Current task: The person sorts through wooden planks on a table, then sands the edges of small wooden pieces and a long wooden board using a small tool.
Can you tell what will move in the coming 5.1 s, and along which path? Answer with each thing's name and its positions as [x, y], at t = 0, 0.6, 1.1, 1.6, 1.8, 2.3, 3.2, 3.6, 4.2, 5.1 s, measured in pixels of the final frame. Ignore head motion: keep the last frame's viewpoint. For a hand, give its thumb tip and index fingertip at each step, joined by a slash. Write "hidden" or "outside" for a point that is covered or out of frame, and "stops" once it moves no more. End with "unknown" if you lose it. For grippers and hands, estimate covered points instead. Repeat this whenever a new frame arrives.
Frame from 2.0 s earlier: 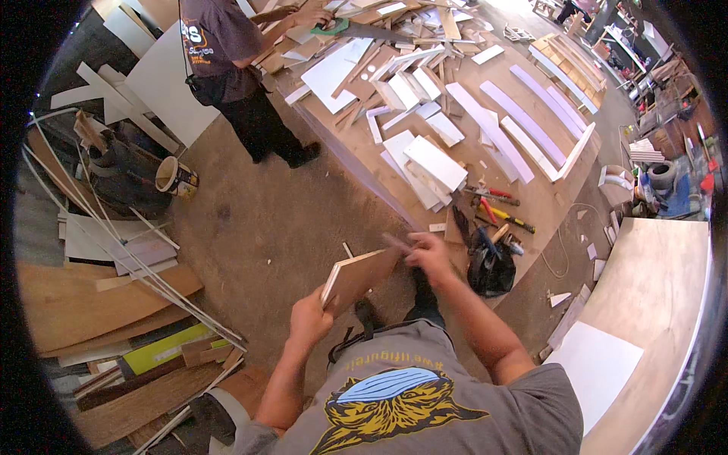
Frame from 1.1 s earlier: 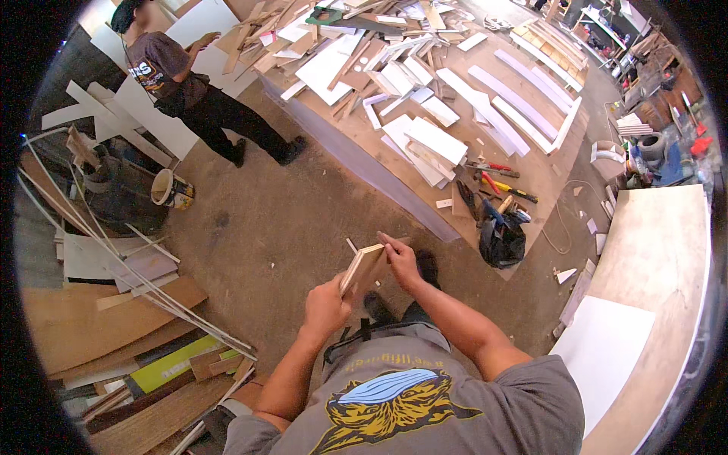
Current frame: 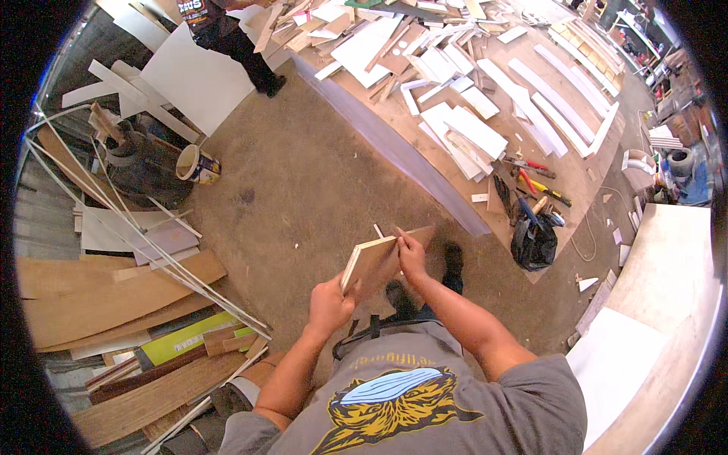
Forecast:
brown plywood board: [378, 262] [373, 265] [371, 268] [372, 282] [380, 287] [408, 291] [411, 299] [412, 300] [410, 315] [416, 314]
small flat sanding tool: [399, 234] [388, 235] [373, 241] [378, 263] [402, 266] [423, 274] [424, 279] [426, 269] [427, 279] [435, 284]
left hand: [359, 287]/[352, 278] [356, 286]/[352, 278] [355, 287]/[348, 280] [363, 297]/[363, 284] [369, 300]/[367, 286] [390, 315]/[388, 302] [403, 319]/[400, 305] [398, 326]/[393, 315] [398, 345]/[394, 330] [411, 346]/[406, 330]
right hand: [394, 240]/[391, 229] [388, 239]/[382, 227] [378, 244]/[369, 233] [388, 267]/[375, 259] [406, 273]/[396, 266] [431, 277]/[420, 271] [435, 280]/[420, 274] [431, 276]/[421, 270] [434, 283]/[423, 279] [442, 285]/[431, 280]

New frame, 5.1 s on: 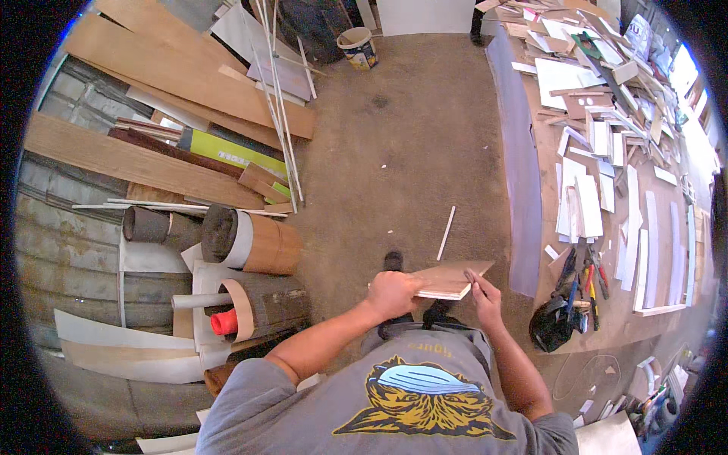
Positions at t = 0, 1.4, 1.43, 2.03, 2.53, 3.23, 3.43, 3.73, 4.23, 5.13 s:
brown plywood board: [445, 279] [443, 274] [438, 273] [454, 263] [446, 253] [432, 251] [428, 249] [429, 252] [419, 246] [403, 238]
small flat sanding tool: [471, 278] [477, 270] [472, 268] [476, 268] [466, 254] [453, 265] [447, 261] [445, 266] [441, 264] [434, 259]
left hand: [416, 298]/[425, 284] [408, 292]/[420, 277] [408, 292]/[419, 277] [420, 274]/[429, 260] [423, 252]/[432, 243] [407, 247]/[417, 239] [405, 248]/[414, 239] [403, 248]/[412, 240] [389, 237]/[401, 231] [373, 231]/[383, 224]
right hand: [475, 283]/[471, 271] [475, 274]/[472, 267] [473, 274]/[470, 266] [476, 273]/[474, 264] [464, 264]/[463, 251] [448, 272]/[454, 261] [442, 271]/[447, 255] [444, 274]/[449, 260] [441, 269]/[443, 263] [430, 264]/[432, 261]

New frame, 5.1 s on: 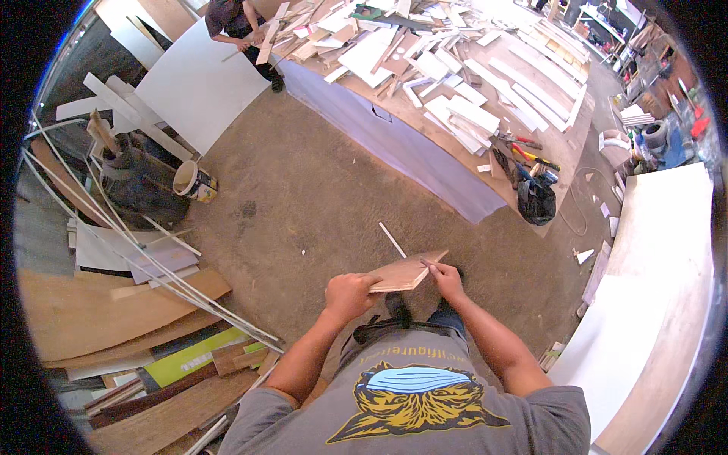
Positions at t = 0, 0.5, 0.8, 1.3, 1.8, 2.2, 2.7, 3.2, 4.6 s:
brown plywood board: [402, 273] [395, 273] [395, 269] [401, 264] [395, 265] [396, 262] [394, 257] [406, 232] [370, 99]
small flat sanding tool: [427, 263] [413, 266] [415, 261] [426, 252] [417, 255] [422, 248] [417, 243] [435, 213] [397, 86]
left hand: [378, 294]/[378, 282] [379, 292]/[376, 282] [379, 288]/[379, 275] [380, 281]/[382, 269] [380, 281]/[378, 269] [378, 280]/[377, 267] [384, 271]/[379, 263] [401, 239]/[395, 232] [329, 96]/[332, 102]
right hand: [430, 269]/[426, 266] [421, 269]/[411, 263] [422, 266]/[412, 257] [429, 257]/[424, 251] [422, 260]/[414, 253] [424, 254]/[420, 250] [423, 250]/[415, 241] [440, 219]/[435, 210] [401, 89]/[401, 83]

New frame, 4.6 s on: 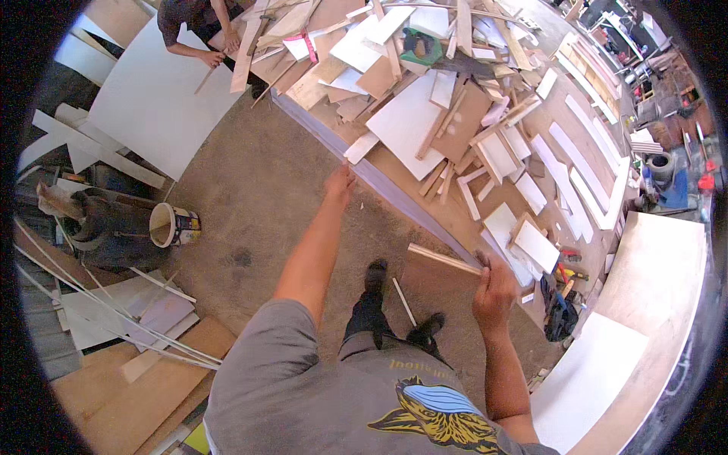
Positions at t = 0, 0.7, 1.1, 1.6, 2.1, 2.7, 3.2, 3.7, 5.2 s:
brown plywood board: [441, 271] [427, 264] [424, 261] [428, 257] [429, 255] [425, 263] [444, 288] [468, 325] [401, 399]
small flat sanding tool: [482, 259] [472, 252] [467, 251] [471, 248] [478, 247] [472, 253] [477, 280] [504, 314] [444, 369]
large white rectangular panel: [409, 125] [409, 125] [409, 125] [405, 125] [428, 122] [410, 130] [419, 131] stops
left hand: [344, 162]/[346, 164] [354, 155]/[355, 160] [347, 155]/[343, 160] [385, 134]/[373, 140] [426, 130]/[415, 132] [389, 153]/[375, 152] [460, 312]/[458, 289] [471, 334]/[461, 326] [402, 404]/[394, 396]
right hand: [488, 269]/[489, 256] [477, 263]/[478, 250] [473, 260]/[473, 247] [476, 259]/[478, 246] [481, 256]/[481, 245] [479, 263]/[479, 251] [486, 289]/[486, 276] [503, 322]/[505, 306] [442, 374]/[441, 359]

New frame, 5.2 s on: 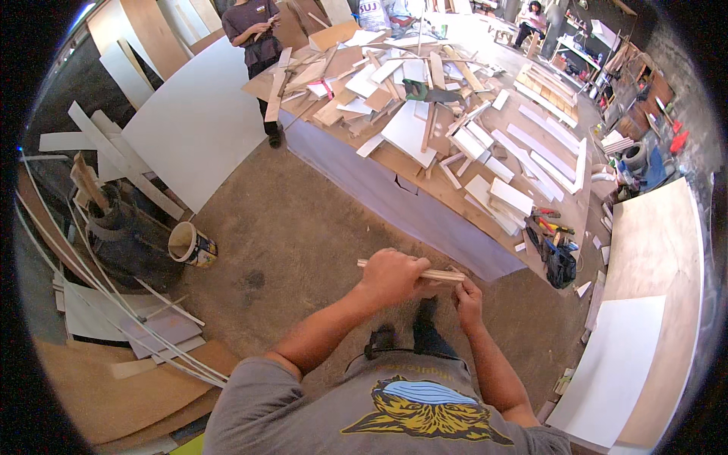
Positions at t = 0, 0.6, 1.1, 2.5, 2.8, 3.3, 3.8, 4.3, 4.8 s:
brown plywood board: [423, 275] [440, 306] [439, 337] [390, 357] [399, 360] [415, 368] [411, 381] [410, 368] [418, 368]
small flat sanding tool: [457, 276] [462, 296] [453, 311] [396, 339] [402, 345] [397, 364] [414, 372] [429, 366] [428, 346]
left hand: [425, 282]/[416, 272] [450, 313]/[433, 307] [442, 342]/[436, 336] [372, 379]/[364, 371] [378, 388]/[365, 385] [395, 401]/[380, 405] [392, 396]/[380, 402] [378, 360]/[376, 367] [401, 373]/[384, 372]
right hand: [456, 281]/[452, 268] [462, 301]/[457, 290] [458, 318]/[448, 308] [395, 345]/[388, 335] [401, 350]/[393, 341] [404, 368]/[393, 361] [420, 374]/[409, 367] [433, 368]/[430, 364] [430, 353]/[421, 343]

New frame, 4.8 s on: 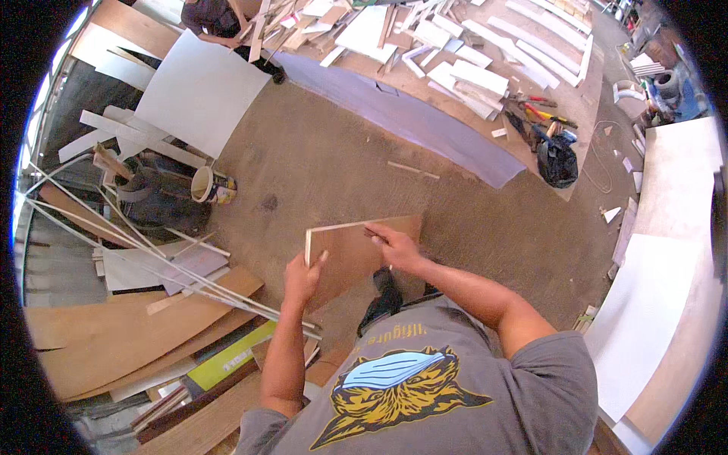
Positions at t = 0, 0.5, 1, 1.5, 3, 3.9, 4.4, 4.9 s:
brown plywood board: [350, 253] [365, 254] [358, 257] [350, 250] [371, 241] [365, 243] [358, 248] [360, 250]
small flat sanding tool: [373, 233] [355, 238] [382, 238] [373, 231] [396, 221] [390, 225] [376, 225] [387, 229]
left hand: [324, 252]/[315, 254] [336, 269]/[331, 260] [334, 274]/[336, 255] [336, 263]/[342, 245] [352, 246]/[354, 230] [348, 250]/[348, 233] [343, 252]/[344, 235] [338, 256]/[339, 240]
right hand: [375, 241]/[367, 229] [359, 243]/[350, 233] [382, 241]/[380, 234] [377, 234]/[371, 228] [391, 221]/[386, 215] [384, 226]/[379, 220] [378, 228]/[372, 222] [380, 231]/[376, 224]

